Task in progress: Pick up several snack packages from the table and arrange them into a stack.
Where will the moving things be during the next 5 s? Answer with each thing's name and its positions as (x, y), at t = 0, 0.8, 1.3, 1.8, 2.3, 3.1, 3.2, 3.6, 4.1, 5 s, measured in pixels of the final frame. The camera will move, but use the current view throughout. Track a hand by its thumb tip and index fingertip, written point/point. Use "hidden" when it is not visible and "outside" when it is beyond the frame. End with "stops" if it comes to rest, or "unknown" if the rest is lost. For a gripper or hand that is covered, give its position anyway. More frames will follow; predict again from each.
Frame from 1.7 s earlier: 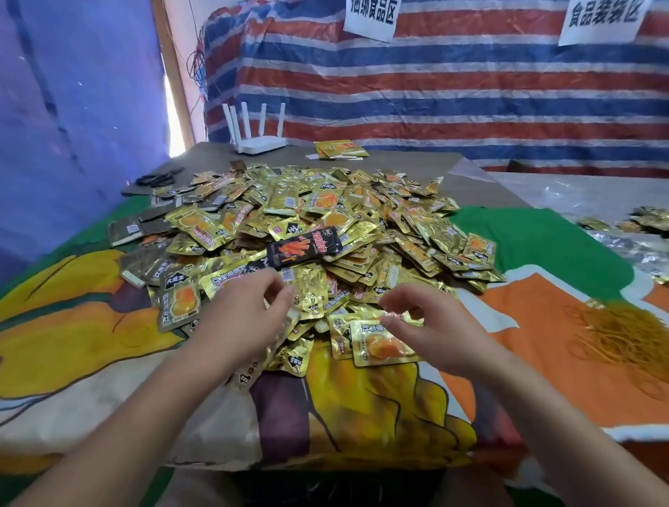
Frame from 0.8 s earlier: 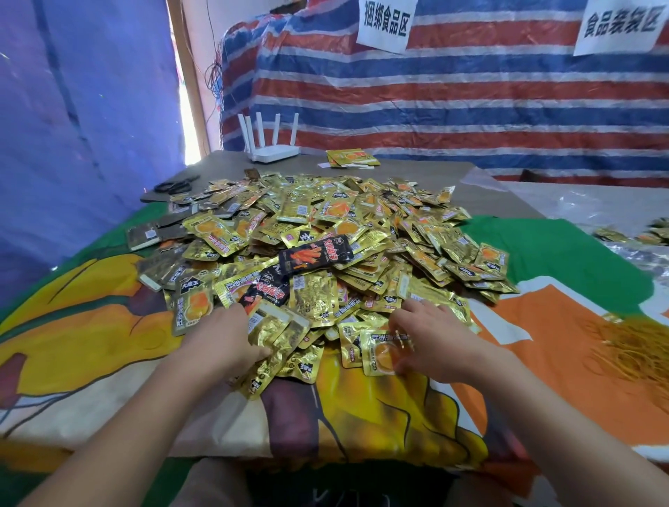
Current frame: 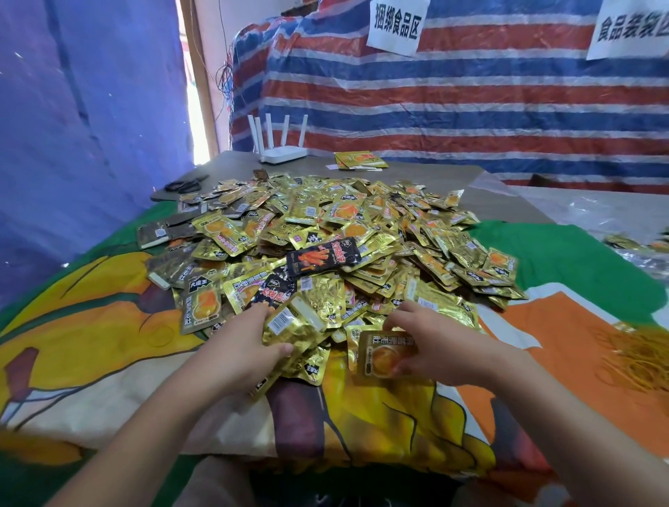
stack of gold snack packets: (292, 327) (299, 343) (267, 297) (268, 300) (276, 282) (390, 321) (390, 340) (396, 341) (390, 350) (390, 350)
left hand: (291, 337)/(272, 305) (298, 351)/(277, 307) (266, 305)/(249, 286) (267, 310)/(244, 277) (279, 287)/(277, 272) (390, 346)/(378, 310) (391, 361)/(374, 319) (397, 364)/(385, 328) (397, 367)/(393, 334) (396, 366)/(390, 339)
right hand: (389, 368)/(380, 330) (380, 362)/(383, 340) (433, 299)/(447, 296) (424, 305)/(447, 299) (439, 250)/(443, 239) (372, 326)/(384, 307) (371, 342)/(384, 324) (382, 346)/(392, 323) (437, 320)/(433, 324) (593, 369)/(607, 378)

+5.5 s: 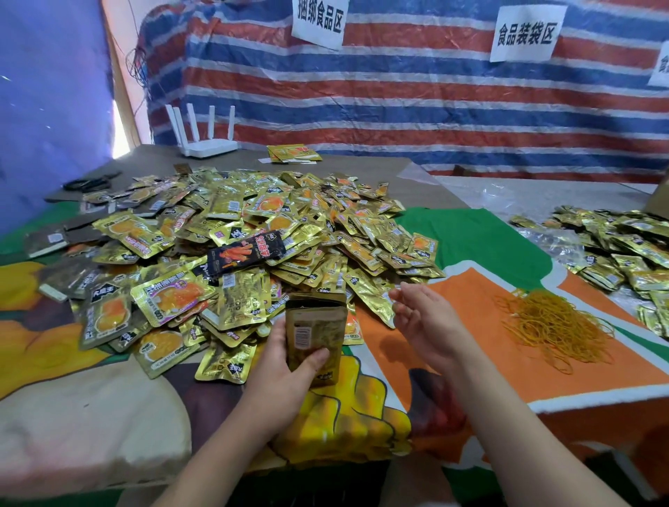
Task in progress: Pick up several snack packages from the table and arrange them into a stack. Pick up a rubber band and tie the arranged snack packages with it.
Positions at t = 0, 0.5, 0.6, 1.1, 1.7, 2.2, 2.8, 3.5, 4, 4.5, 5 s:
stack of gold snack packets: (316, 338) (313, 334) (312, 334) (315, 331) (266, 315) (282, 310) (292, 329) (360, 301) (458, 232) (460, 212) (458, 219)
yellow rubber band: (397, 296) (408, 287) (406, 286) (304, 294) (302, 295) (286, 337) (312, 332) (363, 304) hidden hidden hidden
left hand: (322, 351)/(308, 323) (324, 350)/(309, 318) (325, 350)/(310, 317) (322, 356)/(318, 331) (294, 319)/(283, 301) (314, 343)/(296, 315) (310, 332)/(290, 311) (358, 297)/(349, 282) (375, 268)/(367, 246) (366, 260)/(357, 237) (362, 255)/(355, 239)
right hand: (398, 285)/(395, 291) (406, 278)/(405, 278) (395, 285)/(405, 277) (294, 317)/(301, 277) (289, 313)/(298, 282) (270, 360)/(265, 342) (338, 304)/(343, 292) (362, 303)/(349, 305) (449, 236)/(448, 237) (460, 211)/(463, 216) (462, 221)/(468, 226)

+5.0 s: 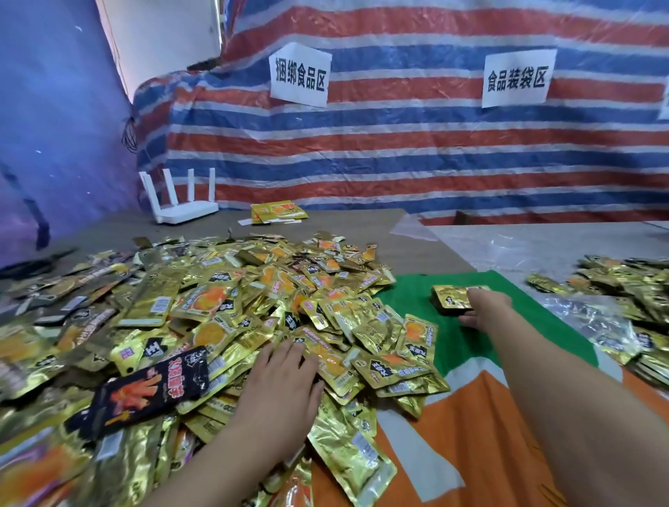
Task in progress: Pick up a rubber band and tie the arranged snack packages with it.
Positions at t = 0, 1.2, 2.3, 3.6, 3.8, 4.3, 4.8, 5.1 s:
snack packet stack with black front packet: (146, 390) (189, 392) (88, 485) (127, 469) (138, 468) (70, 506) (23, 506) (129, 393)
left hand: (324, 374)/(318, 344) (136, 402)/(173, 374) (87, 457)/(67, 413) (107, 454)/(103, 439) (110, 461)/(105, 436) (64, 485)/(63, 469) (29, 463)/(33, 432) (133, 388)/(134, 343)
right hand: (466, 296)/(475, 300) (206, 384)/(211, 382) (244, 381)/(243, 369) (198, 381)/(223, 362) (150, 442)/(201, 399) (142, 461)/(164, 446) (218, 378)/(208, 368) (244, 378)/(236, 378)

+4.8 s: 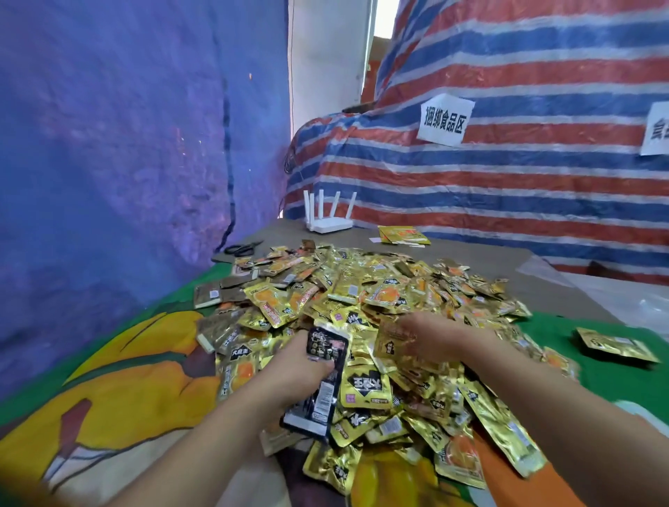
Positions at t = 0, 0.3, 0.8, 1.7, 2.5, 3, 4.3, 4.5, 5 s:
snack packet stack with black front packet: (318, 382) (360, 339) (383, 347) (441, 456) (435, 454) (434, 452) (422, 449) stops
left hand: (329, 358)/(324, 343) (371, 335)/(364, 309) (379, 354)/(375, 325) (445, 452)/(435, 399) outside/(416, 399) (428, 495)/(422, 414) (438, 497)/(419, 433) (439, 496)/(418, 427) (442, 494)/(420, 432)
right hand: (405, 348)/(397, 339) (433, 350)/(427, 349) (467, 406)/(478, 404) (431, 433)/(439, 415) (417, 451)/(432, 422) (411, 474)/(430, 426) outside outside (551, 434)/(558, 440)

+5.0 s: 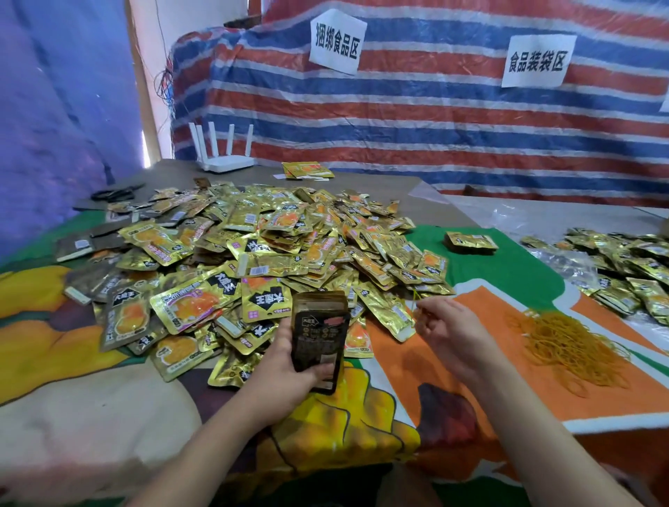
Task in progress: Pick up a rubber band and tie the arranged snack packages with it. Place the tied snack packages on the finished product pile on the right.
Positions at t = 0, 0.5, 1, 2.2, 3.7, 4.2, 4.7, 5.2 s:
snack packet stack with black front packet: (319, 340) (322, 341) (324, 342) (303, 334) (431, 290) (489, 259) (478, 257) (491, 255)
yellow rubber band: (417, 303) (385, 309) (325, 287) (307, 316) hidden hidden hidden hidden
left hand: (335, 367)/(315, 324) (334, 361)/(305, 311) (332, 359)/(313, 322) (321, 350)/(305, 320) (374, 276)/(371, 269) (353, 278)/(345, 259) (352, 274)/(341, 260) (344, 276)/(333, 261)
right hand: (416, 303)/(420, 306) (387, 303)/(377, 298) (316, 298)/(325, 279) (318, 301)/(322, 305) (432, 277)/(416, 286) (483, 248)/(479, 254) (479, 246)/(495, 258) (465, 249)/(464, 258)

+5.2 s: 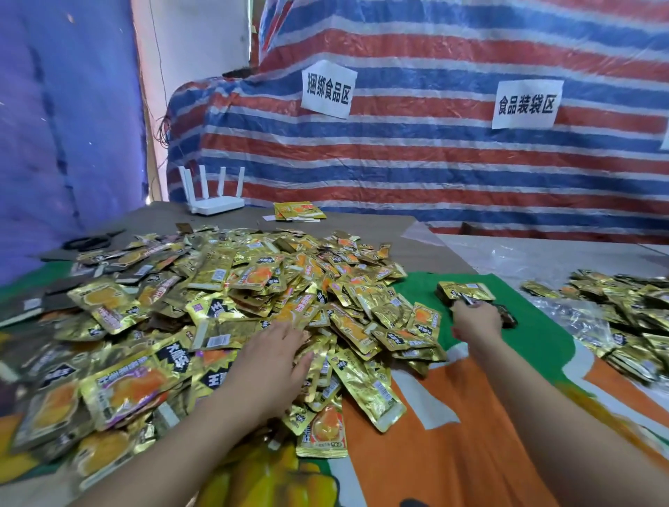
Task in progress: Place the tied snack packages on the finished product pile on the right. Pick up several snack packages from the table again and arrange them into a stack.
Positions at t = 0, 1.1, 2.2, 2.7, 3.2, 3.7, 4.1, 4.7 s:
bunch of gold and orange snack packets: hidden (390, 339) (420, 347) (439, 350) (418, 344) (471, 344) (475, 343) (339, 325)
left hand: (314, 349)/(305, 327) (333, 339)/(353, 323) (381, 358)/(368, 348) (363, 362)/(365, 330) (336, 351)/(342, 332) (383, 354)/(384, 340) (386, 355)/(399, 321) (346, 333)/(326, 313)
right hand: (459, 308)/(458, 318) (400, 356)/(396, 335) (412, 352)/(407, 343) (426, 345)/(428, 328) (404, 338)/(408, 319) (457, 327)/(467, 323) (468, 327)/(468, 327) (354, 318)/(346, 312)

